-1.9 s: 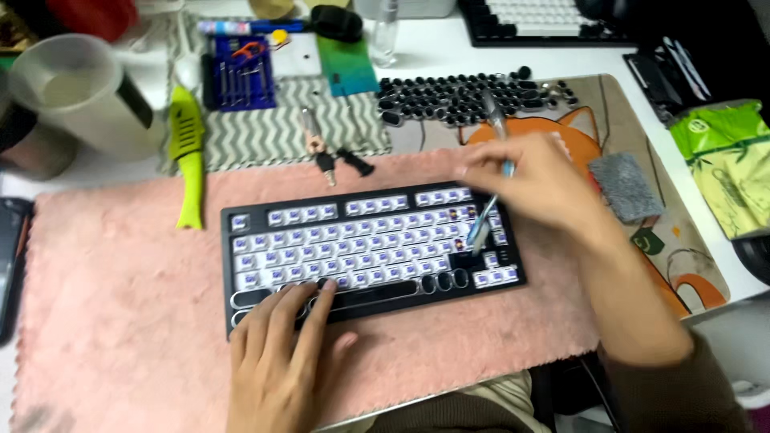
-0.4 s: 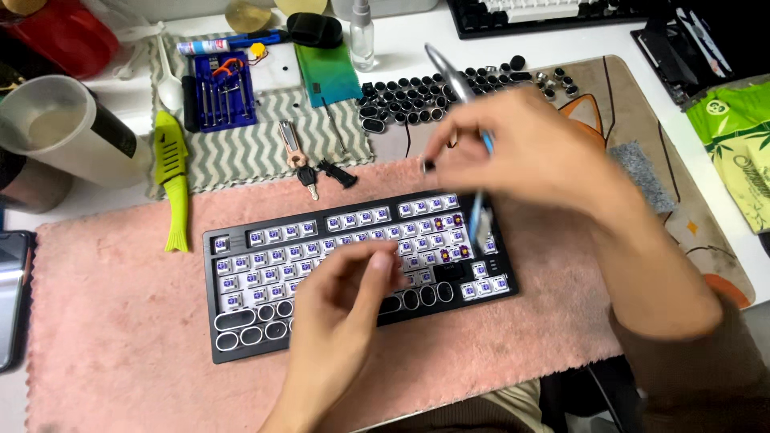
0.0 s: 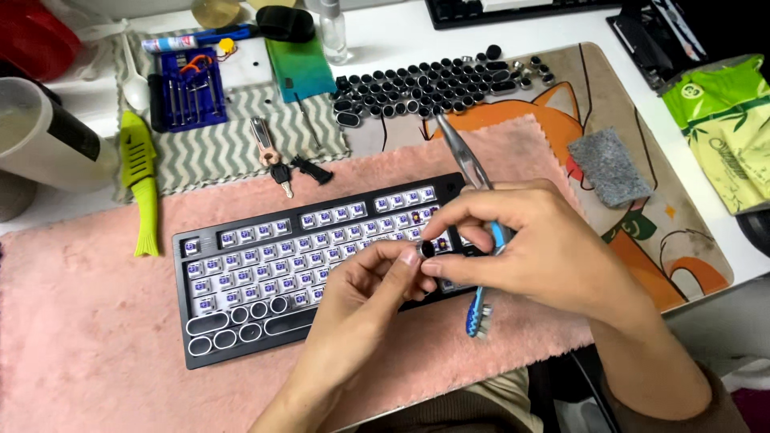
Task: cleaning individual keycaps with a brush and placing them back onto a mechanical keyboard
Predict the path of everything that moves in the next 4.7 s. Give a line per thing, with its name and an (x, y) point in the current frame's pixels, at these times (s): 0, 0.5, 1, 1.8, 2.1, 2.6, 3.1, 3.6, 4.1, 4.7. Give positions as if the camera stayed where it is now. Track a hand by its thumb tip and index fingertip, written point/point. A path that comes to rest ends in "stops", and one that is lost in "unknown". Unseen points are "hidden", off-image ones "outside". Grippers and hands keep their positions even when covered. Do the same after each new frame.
blue and silver toothbrush: (493, 223) (548, 252) (556, 285) (553, 289) (551, 264) (548, 277) (531, 270) (536, 277) (531, 265) (534, 267)
round black keycap with silver rim: (428, 249) (434, 288) (457, 323) (463, 324) (467, 328) (474, 336) (463, 331) (464, 332) (446, 306) (437, 296)
left hand: (414, 256)/(428, 261) (421, 295)/(434, 295) (453, 331)/(466, 333) (454, 330)/(458, 326) (455, 333)/(457, 325) (465, 335)/(469, 331) (457, 329)/(460, 324) (458, 329)/(461, 327) (441, 313)/(448, 306) (435, 307)/(442, 329)
right hand: (434, 263)/(423, 242) (523, 284)/(502, 221) (491, 327)/(489, 302) (511, 351)/(502, 316) (508, 298)/(503, 286) (525, 319)/(508, 307) (501, 290)/(494, 289) (505, 307)/(495, 304) (489, 280)/(488, 281) (489, 283)/(488, 278)

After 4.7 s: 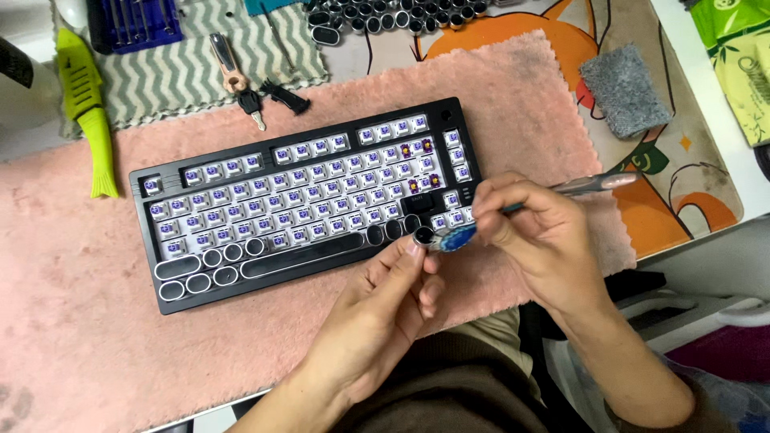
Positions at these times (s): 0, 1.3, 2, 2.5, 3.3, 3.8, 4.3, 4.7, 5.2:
blue and silver toothbrush: (533, 201) (513, 242) (292, 223) (270, 217) (464, 9) (443, 5) (439, 5) (439, 7) (534, 124)
round black keycap with silver rim: (423, 236) (446, 258) (280, 241) (270, 241) stops
round black keycap with silver rim: hidden hidden hidden hidden hidden hidden hidden (399, 28) (453, 161)
left hand: (420, 247)/(428, 270) (423, 265)/(431, 286) (273, 322)/(280, 336) (266, 323)/(273, 336) (302, 296)/(297, 282) (298, 303)/(307, 280) (302, 324)/(308, 284) (304, 300)/(307, 282) (429, 216)/(454, 206)
right hand: (481, 219)/(480, 215) (449, 267)/(439, 242) (262, 263)/(244, 241) (246, 263)/(234, 246) (414, 37)/(417, 16) (390, 29)/(400, 24) (383, 28)/(390, 26) (390, 48)/(396, 32) (460, 186)/(449, 159)

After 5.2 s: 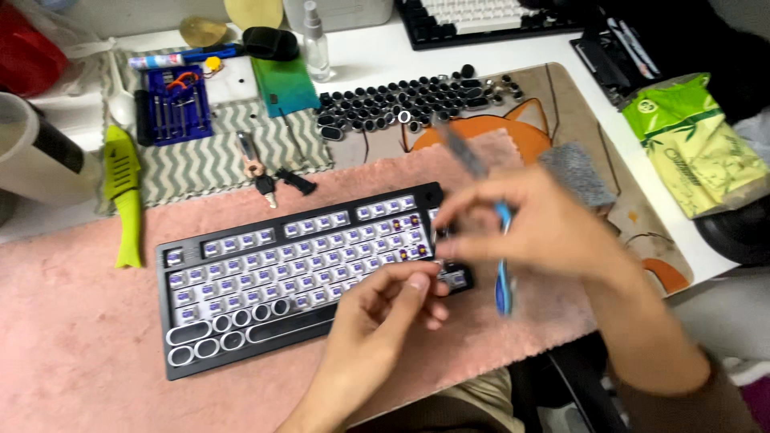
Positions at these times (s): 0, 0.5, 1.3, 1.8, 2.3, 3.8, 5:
blue and silver toothbrush: (500, 207) (522, 279) (533, 275) (530, 265) (551, 262) (541, 262) (427, 296)
round black keycap with silver rim: (440, 235) (465, 311) (423, 312) (431, 311) (443, 322) (432, 318) (375, 328)
left hand: (423, 280)/(443, 271) (456, 315)/(471, 321) (426, 315)/(440, 319) (429, 320)/(443, 318) (440, 327)/(441, 321) (434, 322)/(440, 319) (370, 340)/(379, 327)
right hand: (447, 254)/(437, 233) (467, 334)/(459, 302) (482, 307)/(481, 288) (486, 292)/(485, 277) (500, 301)/(503, 281) (493, 290)/(500, 276) (382, 341)/(362, 310)

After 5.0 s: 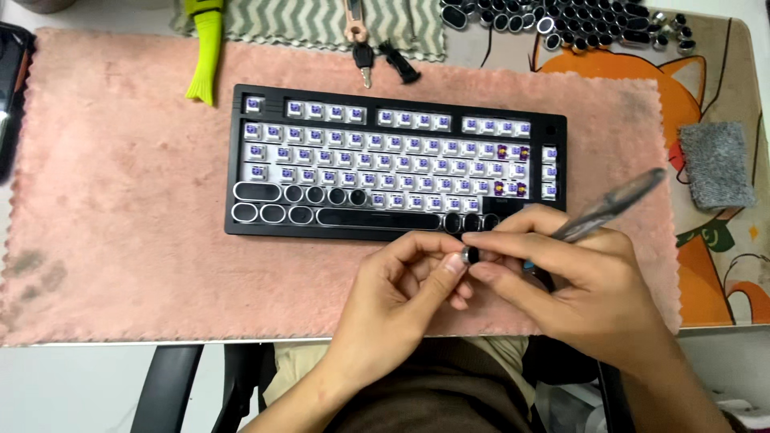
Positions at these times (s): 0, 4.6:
blue and silver toothbrush: (556, 241) (683, 108)
round black keycap with silver rim: (470, 255) (371, 204)
right hand: (476, 273)/(466, 231) (578, 123)/(582, 91)

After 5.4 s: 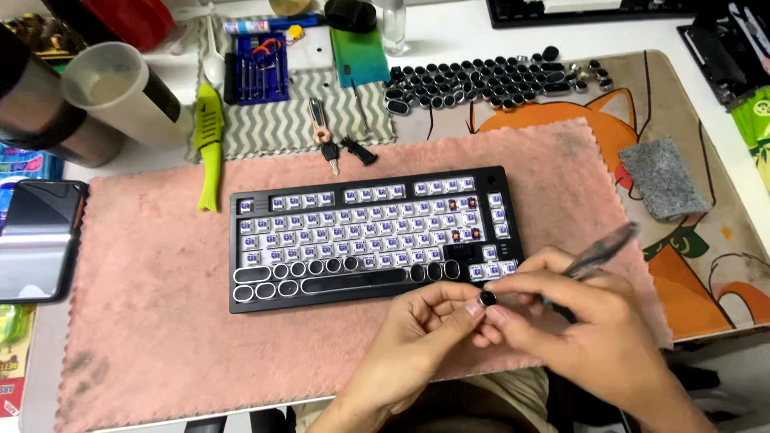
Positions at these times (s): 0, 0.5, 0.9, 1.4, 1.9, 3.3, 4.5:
blue and silver toothbrush: (561, 283) (639, 284) (621, 308) (600, 302) (603, 286) (610, 286) (604, 277)
round black keycap with silver rim: (487, 298) (465, 312) (473, 312) (478, 307) (478, 304) (493, 326) (483, 331)
left hand: (478, 308)/(489, 304) (462, 318)/(468, 321) (471, 318)/(475, 319) (473, 319)/(479, 311) (475, 320)/(487, 311) (484, 320)/(489, 324) (486, 333)/(489, 340)
right hand: (498, 313)/(492, 282) (632, 302)/(622, 213) (603, 315)/(603, 297) (556, 299)/(545, 298) (555, 284)/(547, 282) (567, 288)/(554, 287) (561, 284)/(549, 281)

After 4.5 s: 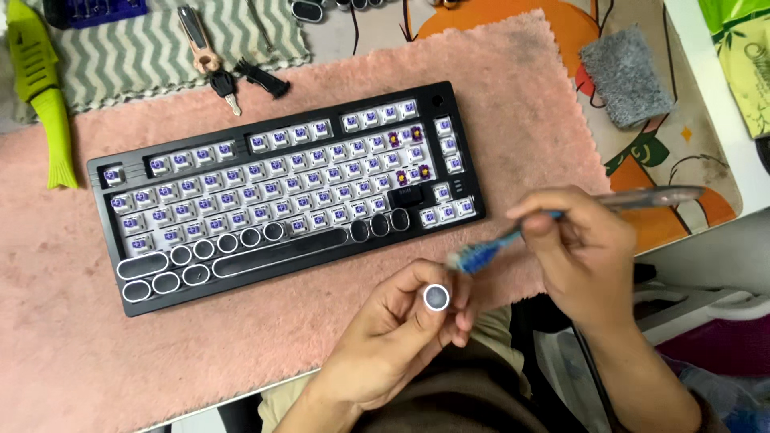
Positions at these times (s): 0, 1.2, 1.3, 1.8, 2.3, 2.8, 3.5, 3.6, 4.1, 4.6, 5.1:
blue and silver toothbrush: (571, 209) (566, 222) (539, 244) (414, 236) (295, 188) (270, 173) (269, 107) (357, 16) outside outside outside
round black keycap with silver rim: (436, 297) (414, 267) (414, 269) (345, 270) (270, 228) (272, 227) (286, 220) stops
left hand: (439, 299)/(444, 305) (405, 277)/(410, 270) (404, 278)/(411, 269) (338, 280)/(346, 264) (174, 299)/(172, 287) (186, 293)/(185, 280) (281, 267)/(276, 256) (295, 265)/(293, 257) (316, 248)/(313, 234) (311, 254)/(310, 249) (306, 255)/(306, 252)
right hand: (523, 225)/(508, 220) (499, 236)/(490, 217) (455, 272)/(447, 239) (351, 290)/(361, 290) (279, 241)/(284, 233) (287, 220)/(279, 235) (305, 203)/(292, 161) (325, 118)/(336, 91) outside outside/(427, 2) (403, 1)/(421, 3)

